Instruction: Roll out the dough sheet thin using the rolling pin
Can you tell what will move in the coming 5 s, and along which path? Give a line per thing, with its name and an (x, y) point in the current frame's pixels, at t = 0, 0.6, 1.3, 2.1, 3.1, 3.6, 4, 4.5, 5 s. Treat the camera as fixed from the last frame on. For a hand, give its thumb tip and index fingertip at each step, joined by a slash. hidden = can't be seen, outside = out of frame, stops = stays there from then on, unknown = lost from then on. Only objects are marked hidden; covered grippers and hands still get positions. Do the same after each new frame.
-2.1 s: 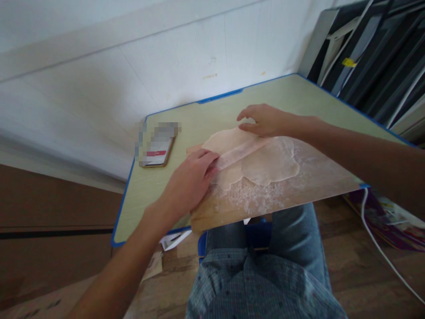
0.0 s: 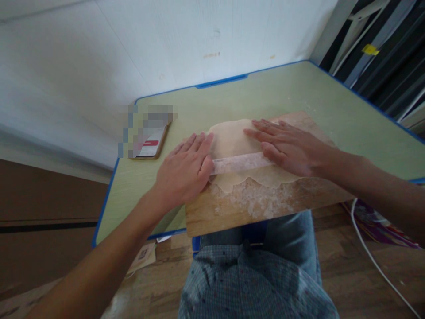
floured wooden rolling pin: (240, 163) (242, 169) (247, 178) (261, 173) (271, 158) (274, 168) (276, 174) (276, 179) (276, 188)
left hand: (209, 157)/(215, 137) (214, 171)/(218, 147) (215, 191)/(224, 161) (244, 161)/(238, 141) (260, 129)/(252, 118) (259, 140)/(254, 122) (254, 146)/(251, 128) (248, 151)/(251, 134) (249, 190)/(246, 158)
right hand: (261, 147)/(248, 133) (266, 156)/(248, 138) (273, 172)/(256, 149) (290, 188)/(287, 171) (307, 172)/(308, 149) (300, 195)/(311, 163) (297, 211)/(312, 173) (300, 221)/(316, 181) (316, 216)/(313, 186)

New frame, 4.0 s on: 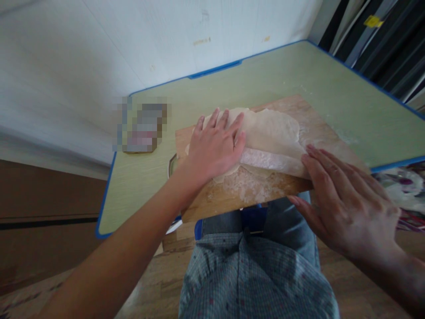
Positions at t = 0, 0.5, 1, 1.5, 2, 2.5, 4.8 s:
floured wooden rolling pin: (267, 160) (266, 165) (266, 173) (273, 175) (291, 137) (287, 138) (310, 153)
left hand: (244, 133)/(243, 116) (237, 139)/(242, 121) (238, 176)/(236, 145) (238, 187)/(243, 166) (271, 120)/(270, 121) (275, 118)/(274, 109) (300, 140)/(291, 125)
right hand: (288, 195)/(302, 156) (291, 205)/(304, 164) (305, 199)/(300, 168) (320, 180)/(308, 165) (330, 142)/(322, 134) (325, 135)/(326, 133) (347, 159)/(326, 146)

